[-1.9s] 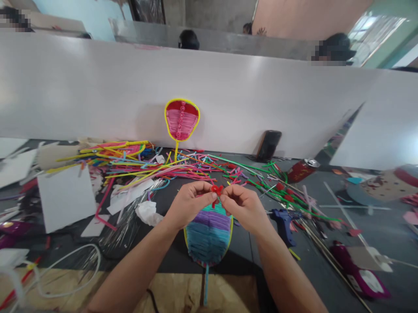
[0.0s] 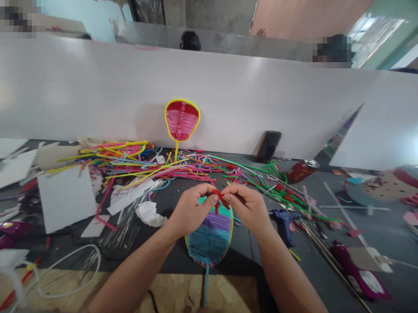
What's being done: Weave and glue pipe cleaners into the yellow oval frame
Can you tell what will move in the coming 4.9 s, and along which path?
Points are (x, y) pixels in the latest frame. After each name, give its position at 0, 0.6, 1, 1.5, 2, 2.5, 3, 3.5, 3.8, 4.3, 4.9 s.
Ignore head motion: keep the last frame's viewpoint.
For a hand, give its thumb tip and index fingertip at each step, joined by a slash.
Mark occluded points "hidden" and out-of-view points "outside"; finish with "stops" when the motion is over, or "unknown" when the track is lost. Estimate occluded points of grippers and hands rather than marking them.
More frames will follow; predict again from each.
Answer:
left hand: (220, 195)/(219, 201) (219, 196)/(219, 202) (222, 200)/(223, 198) (212, 196)/(217, 193) (216, 190)/(215, 193) (215, 189)/(217, 190) (216, 190)/(217, 192) (216, 193)/(216, 199) (216, 193)/(217, 199) (219, 195)/(219, 199) (218, 196)/(215, 201)
right hand: (224, 195)/(220, 198) (223, 193)/(222, 198) (227, 186)/(224, 193) (223, 194)/(228, 201) (219, 194)/(221, 199) (223, 189)/(218, 193) stops

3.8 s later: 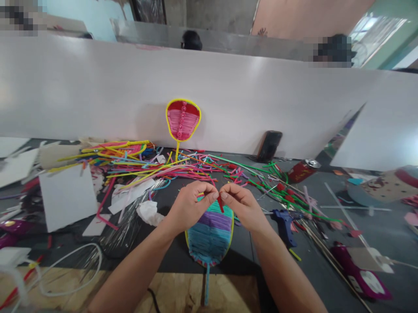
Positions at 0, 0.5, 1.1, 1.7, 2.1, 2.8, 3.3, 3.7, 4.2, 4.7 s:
small red pipe cleaner bow: (219, 199) (219, 194) (218, 196) (219, 200) (221, 194) (220, 190) (221, 194) stops
left hand: (217, 193)/(217, 198) (220, 194)/(220, 198) (219, 196)/(216, 201) (219, 201)/(216, 206) (223, 199)/(222, 199) (217, 191)/(216, 193) (218, 195)/(219, 200) (219, 193)/(216, 203) stops
right hand: (221, 193)/(221, 201) (223, 191)/(221, 196) (223, 192)/(220, 199) (221, 197)/(219, 200) (224, 191)/(224, 197) (221, 195)/(225, 205) (221, 199)/(227, 208) (223, 200)/(226, 209) (225, 192)/(223, 196) (225, 194)/(223, 199)

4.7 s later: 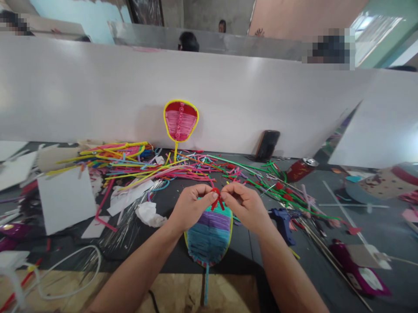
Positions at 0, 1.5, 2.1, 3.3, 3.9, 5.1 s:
left hand: (219, 193)/(215, 203) (220, 198)/(221, 207) (219, 195)/(217, 202) (225, 198)/(224, 198) (224, 196)/(222, 202) (220, 195)/(220, 202)

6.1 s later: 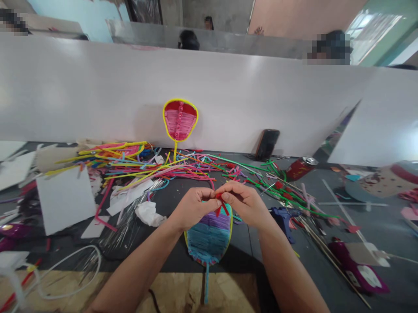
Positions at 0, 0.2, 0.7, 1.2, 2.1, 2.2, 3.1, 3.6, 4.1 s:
small red pipe cleaner bow: (220, 200) (222, 205) (224, 209) (221, 193) (219, 193) (219, 192) (221, 199) (220, 190) (222, 190)
left hand: (223, 202)/(220, 209) (224, 206)/(223, 211) (224, 210)/(224, 216) (221, 195)/(220, 200) (218, 192)/(217, 195) (219, 194)/(218, 194) (220, 200)/(220, 204) (224, 196)/(224, 195) (222, 196)/(221, 197)
right hand: (222, 194)/(216, 196) (223, 196)/(219, 201) (223, 200)/(220, 208) (229, 190)/(224, 190) (223, 197)/(226, 204) (224, 197)/(226, 204) (224, 194)/(220, 194) (225, 187)/(222, 192) (226, 189)/(220, 188)

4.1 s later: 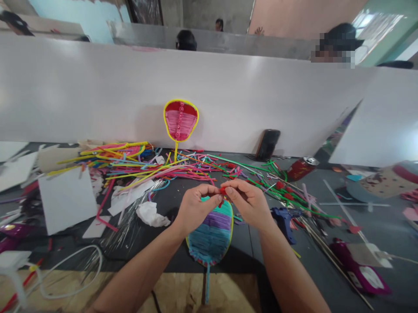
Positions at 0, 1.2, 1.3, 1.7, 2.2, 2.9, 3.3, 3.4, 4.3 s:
left hand: (223, 196)/(222, 197) (220, 196)/(220, 195) (221, 195)/(220, 198) (215, 192)/(217, 197) (215, 192)/(217, 192) (218, 192)/(220, 194) stops
right hand: (227, 189)/(220, 188) (223, 194)/(228, 200) (223, 195)/(229, 202) (223, 193)/(222, 190) (226, 195)/(220, 195) (225, 190)/(223, 193) stops

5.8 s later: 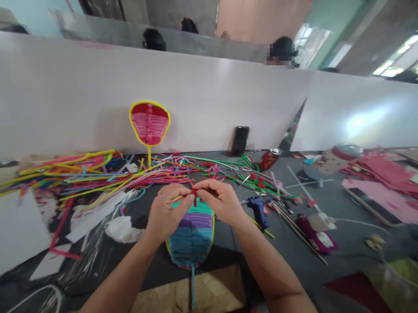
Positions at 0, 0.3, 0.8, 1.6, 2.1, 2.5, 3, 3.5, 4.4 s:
small red pipe cleaner bow: (194, 194) (194, 194) (198, 213) (203, 222) (205, 220) (206, 222) (203, 217) (204, 223) (204, 227)
left hand: (190, 196)/(191, 199) (195, 195)/(192, 192) (196, 212)/(192, 210) (201, 227)/(201, 225) (201, 223)/(203, 223) (201, 224)/(202, 228) (199, 219)/(201, 221) (195, 223)/(200, 222) (200, 227)/(201, 230)
right hand: (196, 192)/(192, 190) (199, 189)/(192, 190) (205, 205)/(198, 202) (207, 219)/(206, 229) (206, 222)/(209, 219) (205, 227)/(206, 215) (204, 225)/(205, 223) (207, 228)/(212, 234) (206, 230)/(209, 235)

